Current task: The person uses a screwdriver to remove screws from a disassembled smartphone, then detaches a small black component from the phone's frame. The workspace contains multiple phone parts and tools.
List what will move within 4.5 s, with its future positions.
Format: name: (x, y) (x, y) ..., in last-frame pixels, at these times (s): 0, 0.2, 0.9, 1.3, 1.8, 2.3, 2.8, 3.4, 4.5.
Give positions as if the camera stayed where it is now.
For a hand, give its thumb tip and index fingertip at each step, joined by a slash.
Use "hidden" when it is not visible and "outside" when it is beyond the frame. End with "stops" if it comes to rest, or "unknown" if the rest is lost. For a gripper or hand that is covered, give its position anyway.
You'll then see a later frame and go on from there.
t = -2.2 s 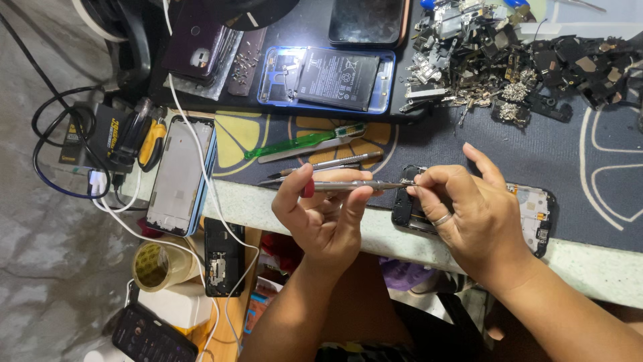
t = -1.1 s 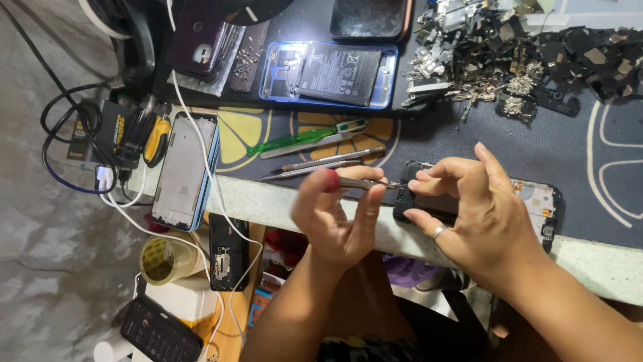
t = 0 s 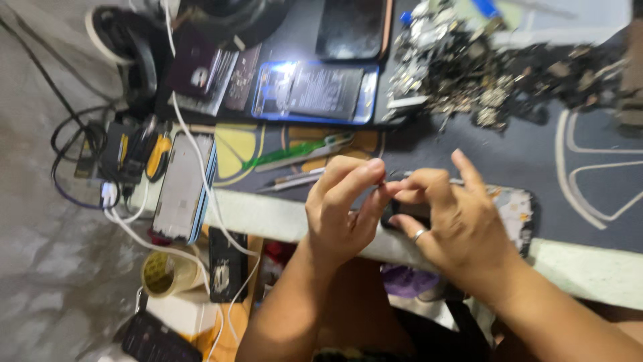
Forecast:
left hand: (393, 181)/(371, 165) (387, 183)/(374, 163) (394, 183)/(368, 166) (382, 182)/(372, 168) (388, 194)/(372, 172) (380, 183)/(375, 164) (395, 199)/(374, 171) (385, 186)/(376, 160) (380, 185)/(366, 162)
right hand: (396, 222)/(415, 184) (393, 220)/(412, 184) (395, 221)/(412, 185) (395, 221)/(410, 187) (392, 223)/(408, 169) (390, 227)/(410, 169) (392, 225)/(411, 173) (391, 226)/(410, 176) (393, 224)/(402, 183)

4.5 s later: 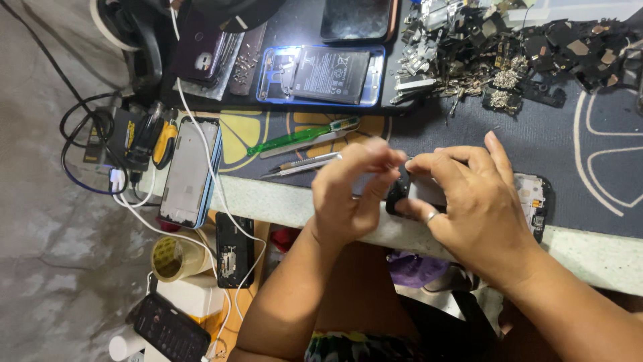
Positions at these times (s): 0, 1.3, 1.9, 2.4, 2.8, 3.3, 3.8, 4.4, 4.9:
red-capped metal screwdriver: (387, 164) (349, 156) (357, 164) stops
left hand: (392, 168)/(378, 143) (366, 161)/(300, 138) (377, 172)/(308, 146) (377, 172)/(311, 144) (378, 171)/(311, 143) (380, 172)/(314, 148) stops
right hand: (404, 209)/(415, 167) (417, 181)/(422, 168) (412, 183)/(419, 169) (412, 186)/(421, 169) (411, 187)/(420, 172) (412, 186)/(420, 174) (412, 188)/(419, 175) (412, 188)/(420, 175) (409, 197)/(419, 172)

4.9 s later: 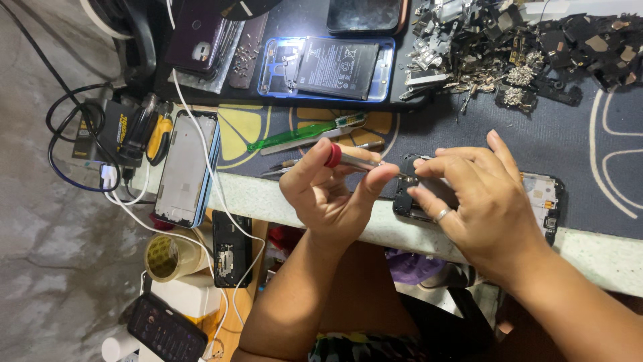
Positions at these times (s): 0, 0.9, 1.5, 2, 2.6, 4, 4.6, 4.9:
red-capped metal screwdriver: (368, 165) (396, 176) (402, 178) (419, 175) (423, 194) (417, 189) (415, 188) (362, 158)
left hand: (387, 175)/(323, 148) (418, 183)/(382, 159) (423, 185)/(389, 161) (414, 180)/(405, 158) (424, 189)/(432, 173) (424, 186)/(418, 165) (418, 187)/(415, 171) (390, 168)/(326, 138)
right hand: (414, 196)/(425, 171) (416, 210)/(439, 156) (417, 208)/(437, 157) (415, 209)/(433, 164) (421, 209)/(432, 162) (412, 206)/(442, 148) (411, 209)/(436, 154) (416, 202)/(427, 166)

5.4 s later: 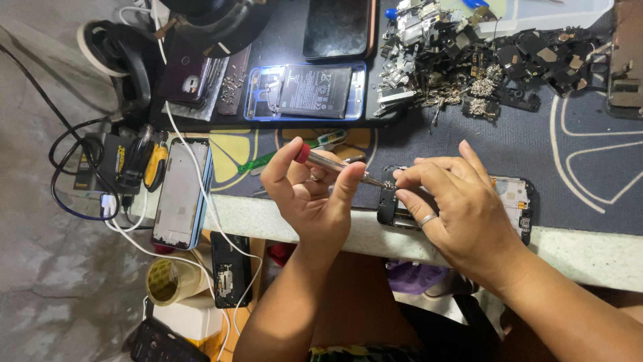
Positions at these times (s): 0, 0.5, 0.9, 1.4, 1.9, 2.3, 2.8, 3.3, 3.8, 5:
red-capped metal screwdriver: (342, 168) (347, 169) (346, 171) (346, 173) (346, 175) (343, 175) (344, 184) (343, 179) (343, 179) (344, 184)
left hand: (357, 169)/(299, 145) (365, 172)/(306, 146) (364, 174)/(306, 147) (367, 179)/(308, 153) (367, 182)/(306, 156) (365, 181)/(304, 156) (367, 191)/(302, 173) (363, 184)/(298, 165) (364, 185)/(301, 165) (368, 192)/(300, 175)

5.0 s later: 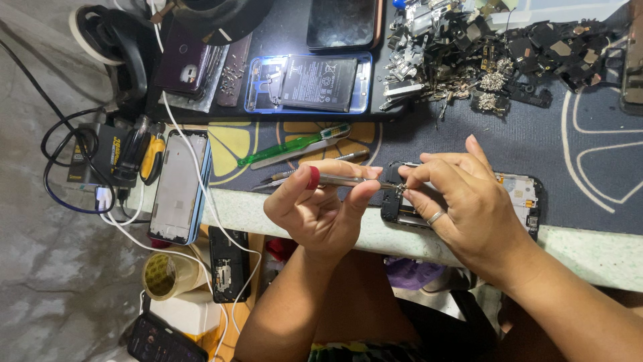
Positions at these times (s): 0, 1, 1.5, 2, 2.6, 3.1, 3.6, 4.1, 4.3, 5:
red-capped metal screwdriver: (350, 181) (353, 178) (360, 173) (361, 174) (362, 173) (346, 173) (362, 163) (369, 160) (372, 159) (390, 150)
left hand: (374, 189)/(304, 171) (378, 188)/(316, 169) (377, 180)/(315, 151) (379, 180)/(315, 156) (382, 181)/(317, 155) (368, 177)/(298, 161) (377, 165)/(339, 158) (384, 163)/(348, 151) (386, 162)/(352, 149) (399, 150)/(390, 109)
right hand: (409, 199)/(415, 184) (409, 198)/(418, 185) (414, 193)/(421, 179) (412, 191)/(419, 177) (413, 192)/(420, 178) (410, 196)/(419, 174) (399, 237)/(397, 199) (397, 241)/(399, 201) stops

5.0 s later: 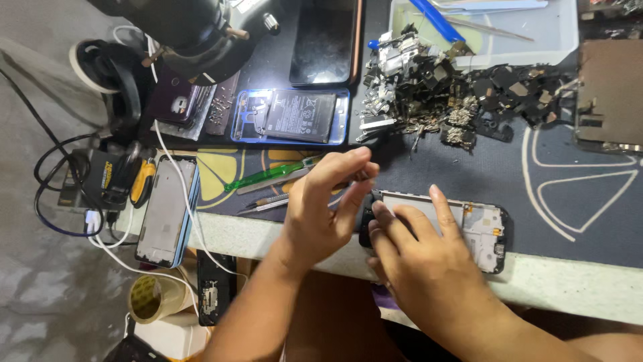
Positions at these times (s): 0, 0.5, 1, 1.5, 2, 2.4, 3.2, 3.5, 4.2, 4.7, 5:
red-capped metal screwdriver: (366, 179) (365, 178) (367, 181) (366, 181) (364, 179) (365, 178) (365, 179) (365, 174) (331, 169) (337, 175) (338, 175)
left hand: (376, 179)/(362, 144) (373, 187)/(353, 160) (369, 186)/(358, 163) (363, 181)/(356, 162) (361, 175)/(356, 150) (369, 179)/(356, 156) (374, 181)/(362, 156) (365, 176)/(362, 152) (350, 175)/(294, 142) (358, 180)/(301, 151) (356, 180)/(301, 146)
right hand: (377, 263)/(376, 224) (373, 262)/(376, 223) (373, 261)/(376, 220) (373, 262)/(376, 223) (373, 263)/(374, 222) (372, 260)/(375, 221) (375, 260)/(376, 218) (374, 261)/(375, 222) (375, 231)/(379, 204) (385, 206)/(385, 192) (387, 209)/(388, 197)

